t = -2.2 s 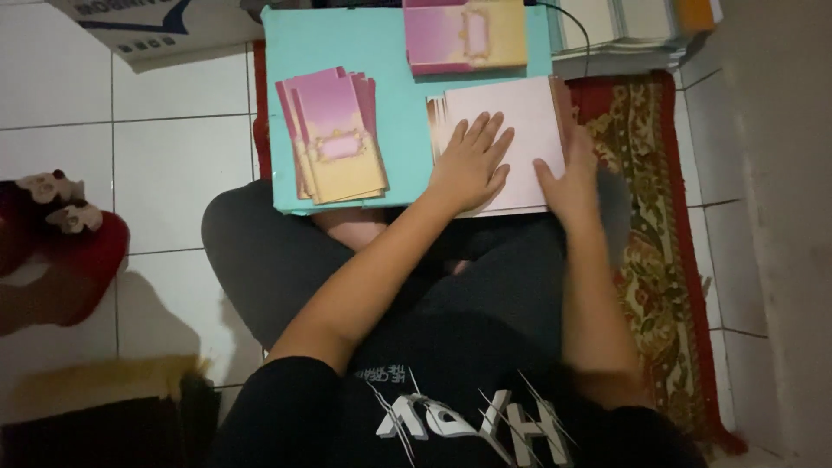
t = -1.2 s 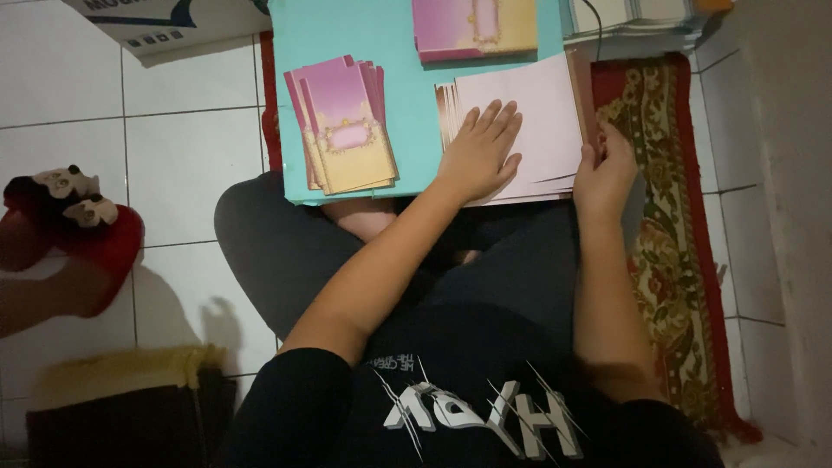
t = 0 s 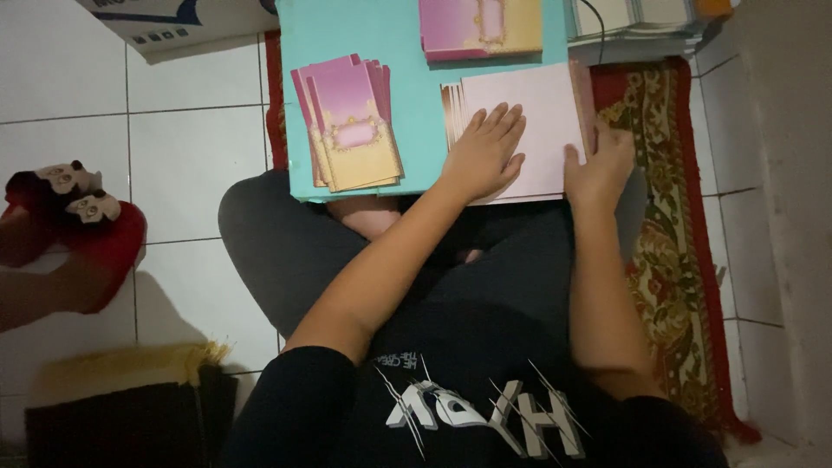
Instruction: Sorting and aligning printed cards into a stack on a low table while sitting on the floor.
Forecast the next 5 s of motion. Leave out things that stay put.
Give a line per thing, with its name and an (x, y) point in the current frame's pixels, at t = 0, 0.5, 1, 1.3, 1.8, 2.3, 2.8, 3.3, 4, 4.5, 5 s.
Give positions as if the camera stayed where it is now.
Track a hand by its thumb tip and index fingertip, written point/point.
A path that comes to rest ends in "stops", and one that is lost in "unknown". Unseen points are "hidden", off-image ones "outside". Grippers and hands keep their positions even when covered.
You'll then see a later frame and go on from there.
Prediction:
pink and yellow printed card: (520, 130) (525, 124) (495, 128) (487, 137) (486, 137) (487, 136) (488, 138) (488, 134) (490, 130) (488, 135) (484, 129)
left hand: (524, 157)/(525, 120) (524, 158)/(526, 123) (487, 116)/(494, 90) (511, 139)/(517, 106) (510, 139)/(513, 107) (510, 137)/(509, 101) (518, 131)/(513, 96) (520, 114)/(518, 79) (524, 108)/(523, 72) (517, 122)/(518, 81) (513, 125)/(519, 90)
right hand: (573, 142)/(598, 122) (593, 140)/(602, 133) (513, 153)/(515, 134) (518, 154)/(514, 127) (521, 116)/(515, 83) (528, 145)/(523, 113) (530, 162)/(526, 133) (532, 154)/(527, 126) (542, 167)/(530, 127) (535, 169)/(530, 133) (530, 131)/(527, 99)

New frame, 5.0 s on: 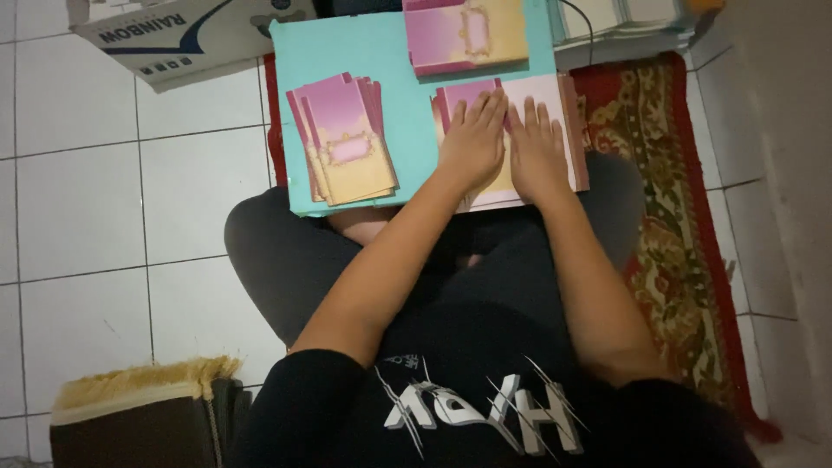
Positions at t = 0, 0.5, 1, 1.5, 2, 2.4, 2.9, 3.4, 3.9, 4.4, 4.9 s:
pink and yellow printed card: (473, 139) (474, 142) (474, 137) (473, 139) (472, 136) (475, 135) (466, 153) (356, 141) stops
pink and yellow printed card: hidden hidden hidden hidden hidden hidden (515, 139) (515, 139) (515, 139) (513, 141) (476, 147)
left hand: (500, 135)/(504, 100) (504, 151)/(510, 119) (503, 134)/(506, 102) (512, 147)/(514, 114) (502, 137)/(501, 103) (506, 122)/(505, 80) (483, 213)/(497, 171) (363, 188)/(376, 160) (504, 178)/(513, 141) (503, 176)/(514, 141) (502, 162)/(509, 131)
right hand: (516, 140)/(512, 109) (518, 153)/(515, 120) (515, 140)/(510, 107) (521, 164)/(513, 131) (511, 121)/(504, 87) (517, 162)/(511, 131) (514, 136)/(513, 113) (509, 144)/(518, 113) (555, 153)/(598, 131) (522, 181)/(521, 142) (513, 180)/(504, 158)

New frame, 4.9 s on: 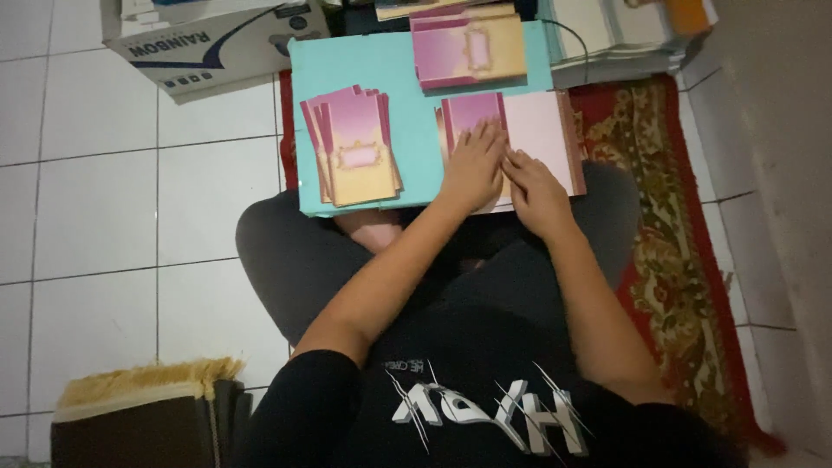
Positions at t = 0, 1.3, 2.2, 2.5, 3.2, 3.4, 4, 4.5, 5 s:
pink and yellow printed card: (476, 151) (476, 147) (474, 148) (475, 146) (474, 150) (477, 146) (475, 148) (473, 146) (420, 157)
left hand: (501, 166)/(507, 136) (504, 132)/(488, 96) (501, 136)/(499, 102) (503, 138)/(501, 105) (500, 155)/(503, 124) (505, 125)/(503, 92) (503, 128)/(503, 96) (503, 160)/(507, 129) (418, 194)/(438, 167)
right hand: (511, 181)/(502, 161) (518, 170)/(512, 138) (522, 174)/(513, 140) (512, 144)/(507, 114) (514, 148)/(509, 121) (521, 176)/(513, 143) (522, 185)/(513, 151) (517, 152)/(512, 124) (511, 174)/(521, 150)

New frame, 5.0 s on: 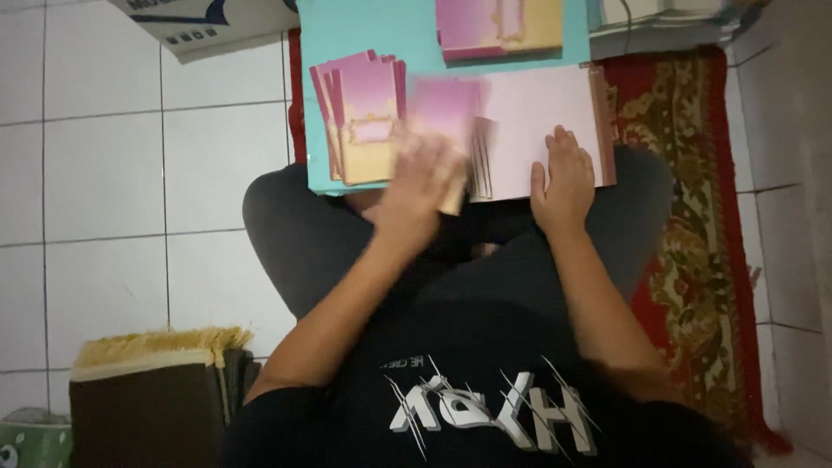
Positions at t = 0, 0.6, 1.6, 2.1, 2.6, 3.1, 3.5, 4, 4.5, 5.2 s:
pink and yellow printed card: (439, 140) (365, 127) stops
pink and yellow printed card: (539, 131) (539, 131) (497, 133) stops
left hand: (435, 182)/(459, 155) (519, 170)/(526, 131) (526, 128)/(533, 99) (525, 128)/(528, 96) (532, 145)/(536, 106) (535, 132)/(541, 97) (532, 155)/(542, 118) (533, 142)/(543, 109) (533, 144)/(541, 109) (524, 121)/(528, 86)
right hand: (536, 162)/(549, 135) (578, 155)/(630, 124) (534, 159)/(526, 145) (537, 136)/(534, 100) (542, 147)/(542, 114) (541, 131)/(545, 98) (542, 141)/(546, 108) (543, 143)/(544, 113) (539, 153)/(541, 120) (535, 131)/(536, 96)

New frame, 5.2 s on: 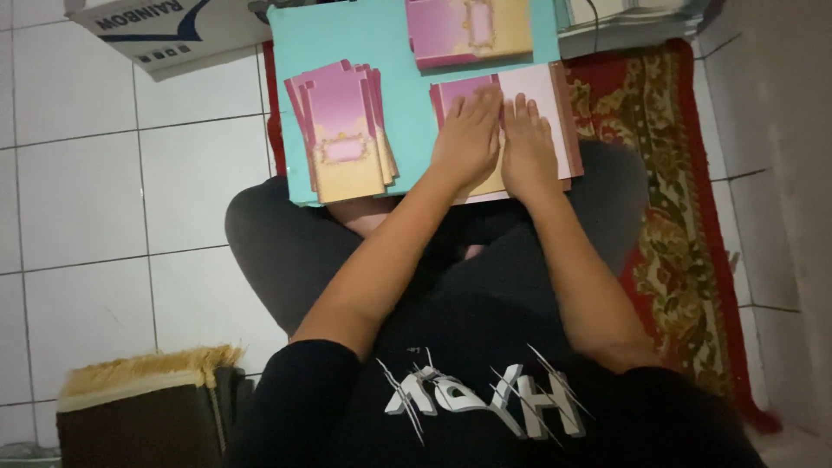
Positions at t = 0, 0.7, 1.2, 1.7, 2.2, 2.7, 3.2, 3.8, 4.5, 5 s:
pink and yellow printed card: (472, 137) (474, 138) (474, 131) (473, 128) (473, 128) (446, 159) (351, 136) (453, 133) (438, 134) (363, 123)
pink and yellow printed card: hidden hidden hidden hidden hidden hidden hidden hidden (395, 139) (327, 131)
left hand: (498, 125)/(499, 91) (500, 114)/(494, 76) (505, 117)/(505, 79) (501, 117)/(501, 82) (496, 141)/(502, 104) (437, 200)/(450, 167) (352, 167)/(359, 149) (402, 145)/(399, 126) (385, 147)/(377, 145) (307, 132)/(301, 121)
right hand: (509, 134)/(508, 100) (516, 153)/(510, 120) (510, 132)/(509, 102) (508, 130)/(509, 98) (503, 104)/(503, 72) (508, 105)/(506, 75) (553, 130)/(558, 106) (471, 142)/(471, 125) (454, 146)/(450, 133) (382, 132)/(393, 90)

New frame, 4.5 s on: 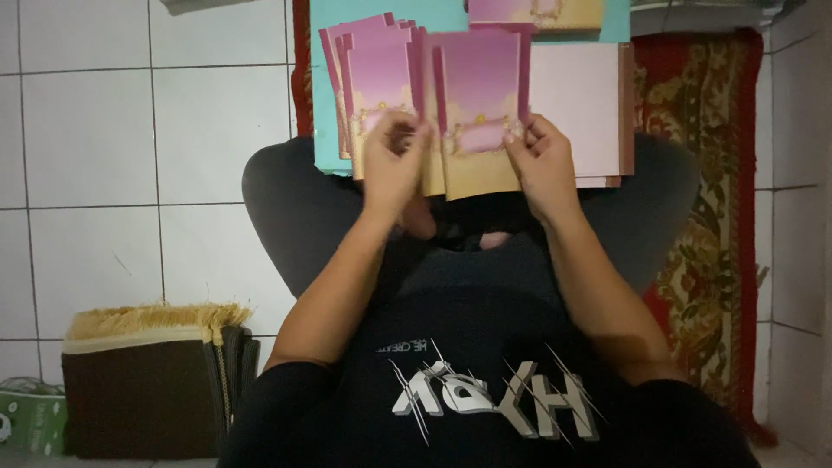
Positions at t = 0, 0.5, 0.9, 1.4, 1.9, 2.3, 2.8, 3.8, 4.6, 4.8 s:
pink and yellow printed card: (484, 114) (401, 92) stops
pink and yellow printed card: (435, 114) (361, 97) stops
pink and yellow printed card: (569, 109) (569, 109) (569, 109) (584, 118) (537, 123) (524, 124) (529, 125) (528, 129) (527, 134) (528, 140)
left hand: (430, 125)/(421, 122) (346, 100)/(338, 86) (515, 141)/(522, 126) (568, 154)/(571, 113) (516, 133)/(487, 56) (544, 128)/(548, 90) (559, 115)/(553, 74) (550, 128)/(559, 87) (549, 125)/(557, 82) (552, 123)/(559, 75)
right hand: (505, 133)/(504, 117) (423, 105)/(442, 60) (606, 116)/(659, 90) (628, 138)/(643, 116) (555, 154)/(545, 143) (565, 122)/(554, 81) (562, 117)/(568, 76) (562, 143)/(566, 109) (565, 137)/(564, 98) (563, 172)/(564, 136)

